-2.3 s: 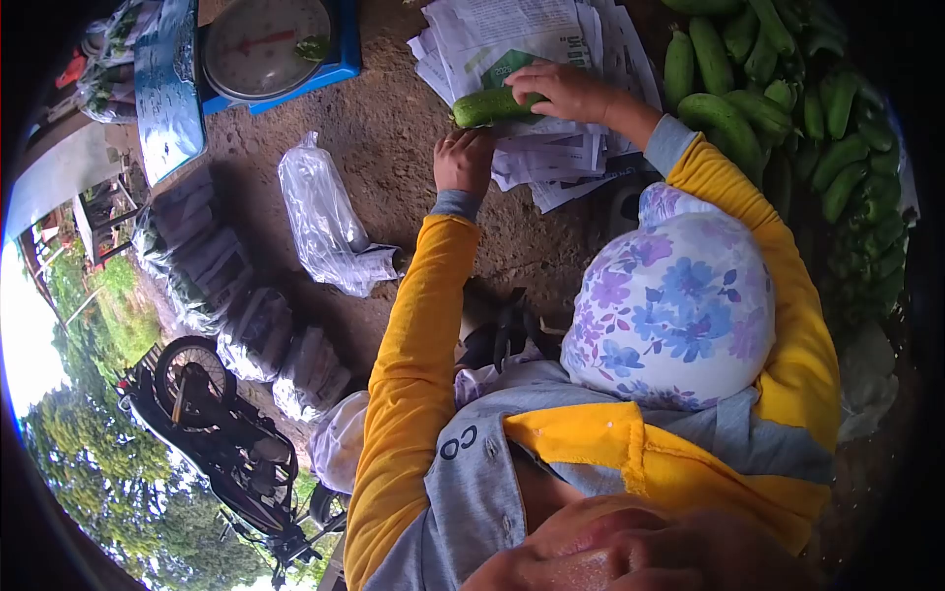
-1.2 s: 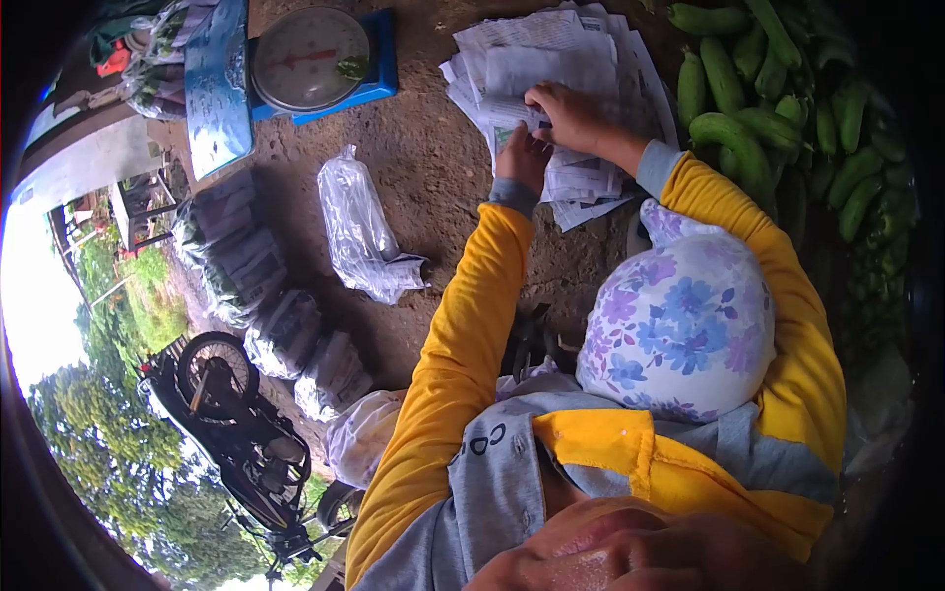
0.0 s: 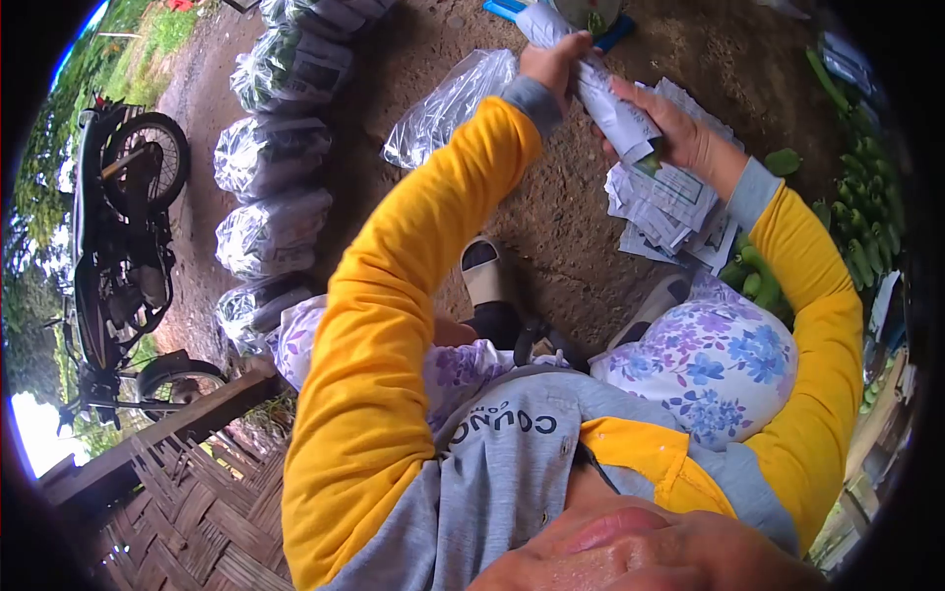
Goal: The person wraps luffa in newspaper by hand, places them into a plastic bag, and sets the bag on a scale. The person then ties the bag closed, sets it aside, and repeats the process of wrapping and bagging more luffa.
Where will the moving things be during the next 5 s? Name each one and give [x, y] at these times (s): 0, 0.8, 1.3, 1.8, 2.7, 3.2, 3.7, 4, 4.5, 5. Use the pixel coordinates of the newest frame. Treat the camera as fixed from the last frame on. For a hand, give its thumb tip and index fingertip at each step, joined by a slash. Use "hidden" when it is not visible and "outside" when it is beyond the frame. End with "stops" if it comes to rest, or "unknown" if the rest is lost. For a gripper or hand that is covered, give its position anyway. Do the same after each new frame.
clear plastic bag: [447, 106] [447, 106] [454, 111] [453, 106] [492, 96] stops
green luffa: [591, 81] [478, 134] [490, 157] [466, 147] [486, 150] stops
newspaper sheet: [594, 86] [477, 133] [488, 156] [465, 145] [486, 147] stops
left hand: [584, 35]/[584, 39] [480, 123]/[482, 130] [440, 153]/[417, 116] [445, 156]/[435, 123] [536, 126]/[559, 90] [620, 194]/[646, 177] [610, 209]/[635, 195] [618, 224]/[643, 210] [632, 217]/[657, 203] [657, 213]/[681, 201]
right hand: [613, 85]/[592, 111] [497, 167]/[493, 116] [515, 182]/[504, 143] [470, 163]/[463, 134] [849, 356]/[847, 357] [822, 399]/[824, 396] [791, 373]/[788, 379] [785, 338]/[776, 354] [817, 332]/[820, 338] [846, 256]/[840, 256]

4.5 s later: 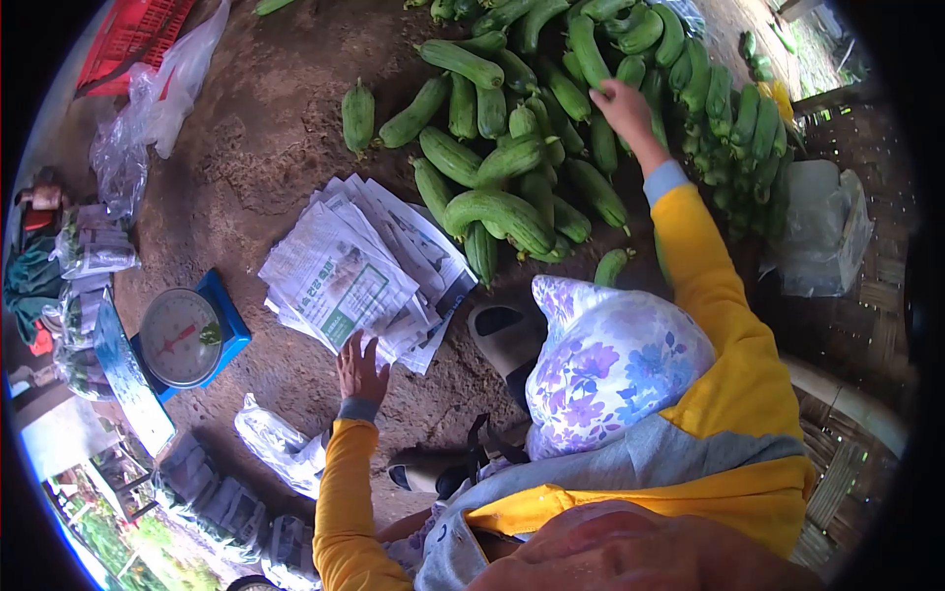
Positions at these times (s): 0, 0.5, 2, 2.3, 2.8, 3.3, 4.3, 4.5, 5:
green luffa: hidden hidden [347, 296] [347, 299] [325, 290] [329, 313] [296, 430] [291, 444] [301, 437]
newspaper sheet: [340, 278] [340, 278] [340, 278] [323, 277] [319, 277] [322, 307] [296, 430] [290, 446] [299, 439]
left hand: [385, 367]/[374, 339] [385, 339]/[376, 306] [367, 344]/[352, 327] [352, 348]/[348, 346] [300, 299]/[296, 296] [312, 317]/[324, 309] [288, 462]/[257, 462] [273, 468]/[251, 469] [293, 451]/[281, 452]
right hand: [590, 91]/[603, 83] [498, 9]/[502, 15] [380, 277]/[349, 265] [397, 312]/[384, 301] [335, 282]/[321, 278] [336, 309]/[319, 291] [303, 434]/[276, 433] [306, 445]/[280, 447] [307, 449]/[287, 443]

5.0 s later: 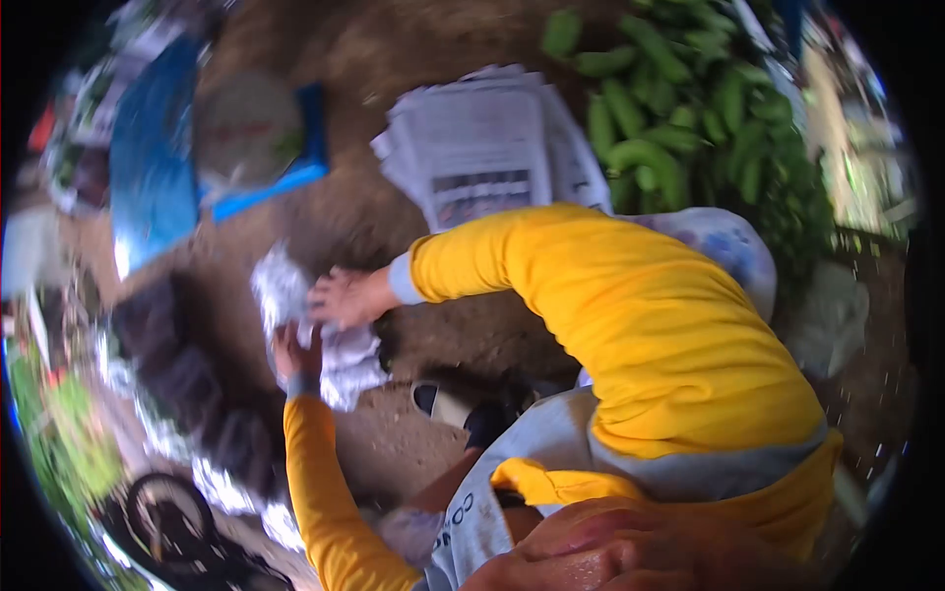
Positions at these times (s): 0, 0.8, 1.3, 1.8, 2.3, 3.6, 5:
clear plastic bag: [281, 293] [290, 304] [290, 304] [290, 304] [290, 304] [290, 304] [283, 330]
green luffa: hidden hidden [738, 73] [602, 108] [480, 162] [474, 146] [324, 293]
newspaper sheet: [480, 155] [480, 155] [480, 155] [480, 155] [480, 155] [467, 156] [325, 293]
left hand: [316, 327]/[296, 324] [475, 252]/[472, 208] [486, 247]/[488, 197] [496, 244]/[486, 194] [485, 241]/[479, 201] [454, 177]/[456, 179] [313, 310]/[288, 309]
right hand: [345, 327]/[319, 312] [699, 38]/[703, 46] [747, 81]/[752, 85] [595, 72]/[572, 41] [496, 190]/[476, 169] [483, 154]/[468, 128] [319, 304]/[313, 283]

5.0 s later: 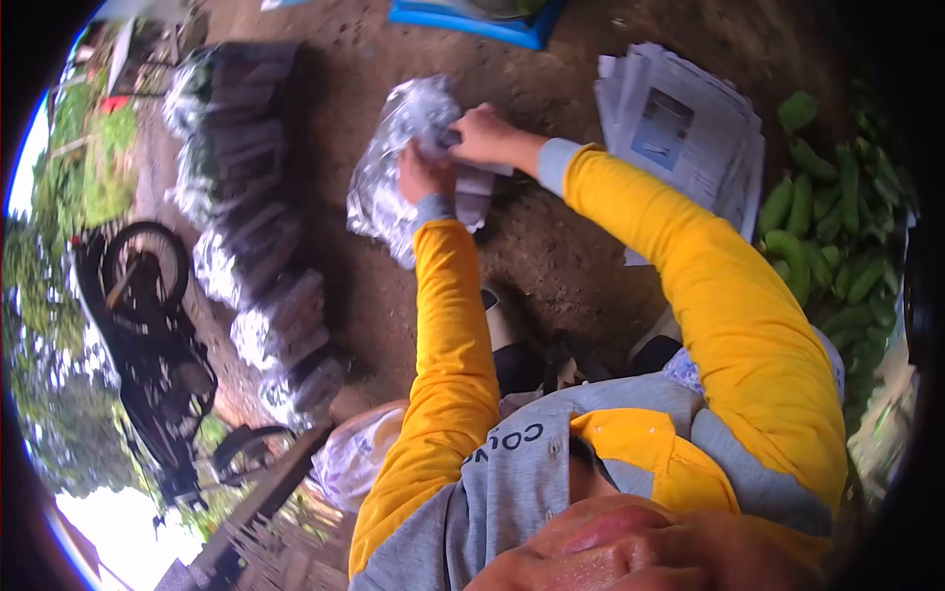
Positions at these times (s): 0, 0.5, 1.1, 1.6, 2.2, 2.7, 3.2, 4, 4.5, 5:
clear plastic bag: [393, 155] [400, 150] [400, 150] [400, 150] [400, 150] [400, 150] [400, 150] [400, 150] [400, 150] [364, 180]
green luffa: hidden hidden hidden [877, 236] [715, 112] [682, 161] [691, 168] [659, 141] [641, 103] [460, 123]
newspaper sheet: [687, 136] [687, 136] [687, 136] [687, 136] [687, 136] [687, 136] [688, 130] [658, 124] [638, 103] [461, 123]
left hand: [439, 156]/[413, 139] [627, 120]/[615, 67] [676, 200]/[692, 146] [676, 204]/[692, 145] [650, 196]/[669, 155] [630, 201]/[647, 175] [670, 163]/[673, 158] [672, 122]/[676, 122] [584, 109]/[554, 76] [421, 104]/[407, 81]
right hand: [451, 154]/[456, 131] [783, 97]/[774, 88] [891, 224]/[887, 235] [874, 250]/[870, 246] [761, 175]/[754, 139] [720, 200]/[721, 167] [726, 195]/[722, 177] [675, 151]/[680, 127] [672, 154]/[666, 88] [461, 137]/[436, 110]

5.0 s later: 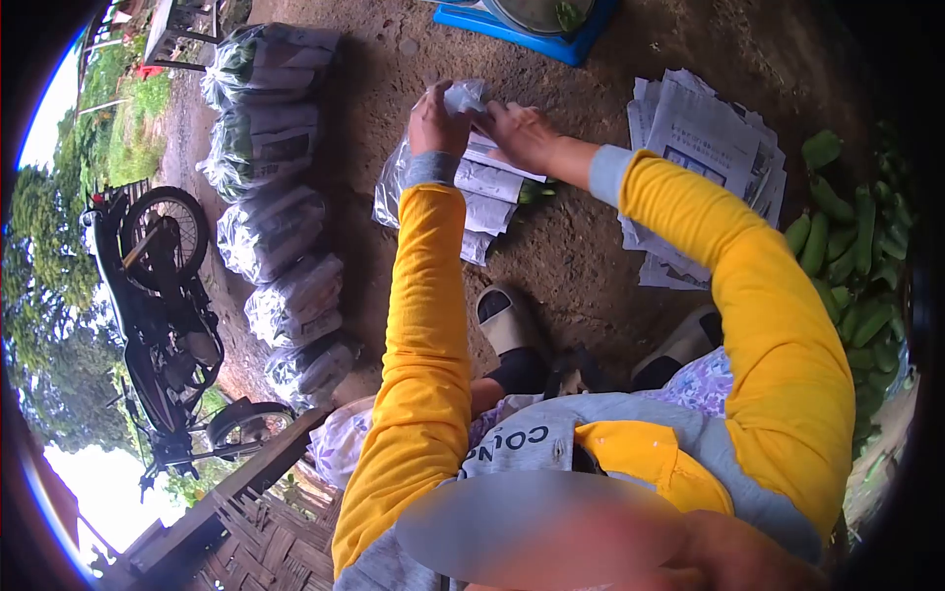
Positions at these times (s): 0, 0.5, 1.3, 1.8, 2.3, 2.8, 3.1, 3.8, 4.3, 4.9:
clear plastic bag: [396, 174] [456, 158] [437, 151] [472, 149] [443, 146] stops
green luffa: [495, 130] [497, 127] [499, 126] [514, 134] stops
green luffa: hidden hidden hidden hidden [878, 271] [901, 284] [770, 165] [698, 191] [703, 203] [710, 198]
newspaper sheet: [701, 148] [701, 148] [701, 148] [701, 148] [701, 148] [701, 148] [701, 148] [701, 148] [704, 164] [707, 166]
left hand: [459, 107]/[448, 84] [435, 79]/[424, 83] [405, 83]/[399, 85] [510, 115]/[505, 105] [629, 153]/[642, 136] [646, 254]/[671, 232] [648, 242]/[673, 217] [653, 225]/[656, 220] [664, 211]/[666, 205] [673, 193]/[674, 185]
right hand: [494, 143]/[473, 115] [513, 146]/[501, 114] [514, 150]/[504, 107] [843, 176]/[841, 147] [876, 273]/[874, 275] [901, 281]/[896, 265] [771, 209]/[786, 178] [731, 228]/[724, 197] [721, 247]/[723, 245] [724, 225]/[732, 227]

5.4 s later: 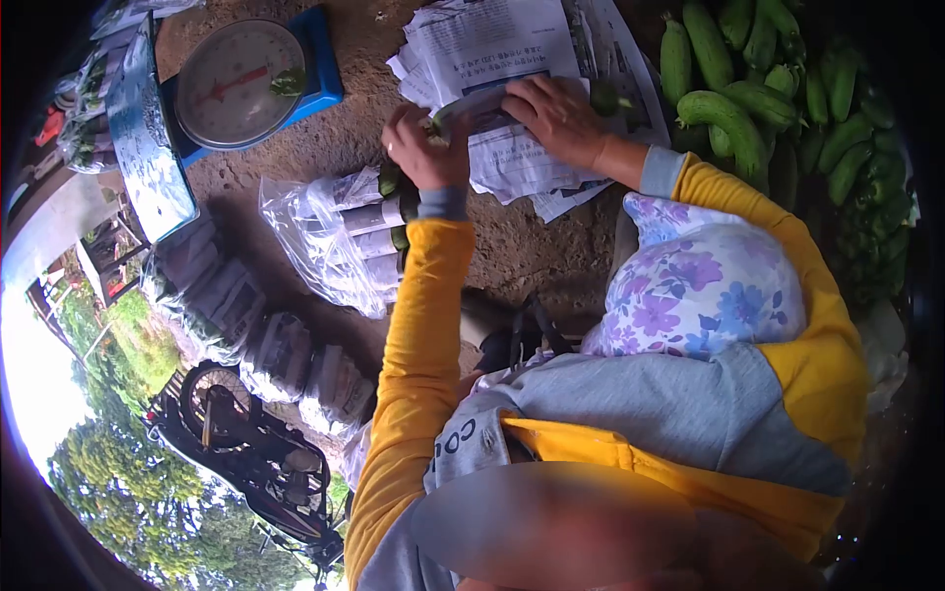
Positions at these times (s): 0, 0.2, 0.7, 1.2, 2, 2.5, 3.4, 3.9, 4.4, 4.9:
clear plastic bag: [314, 241] [314, 241] [314, 241] [325, 270] [303, 240] [315, 243] stops
green luffa: [524, 103] [510, 92] [471, 160] [395, 224] [362, 239] stops
newspaper sheet: [502, 86] [491, 100] [474, 150] [402, 210] [357, 239] stops
left hand: [459, 115]/[433, 110] [461, 141]/[460, 143] [455, 139]/[464, 128] [357, 258]/[313, 257] [331, 252]/[288, 255] [472, 170]/[451, 141] [577, 160]/[538, 115] [499, 199]/[489, 161] [507, 187]/[500, 158] [511, 187]/[509, 158]
right hand: [527, 118]/[510, 102] [517, 93]/[506, 80] [490, 153]/[482, 112] [428, 235]/[396, 195] [393, 214]/[370, 185] unknown

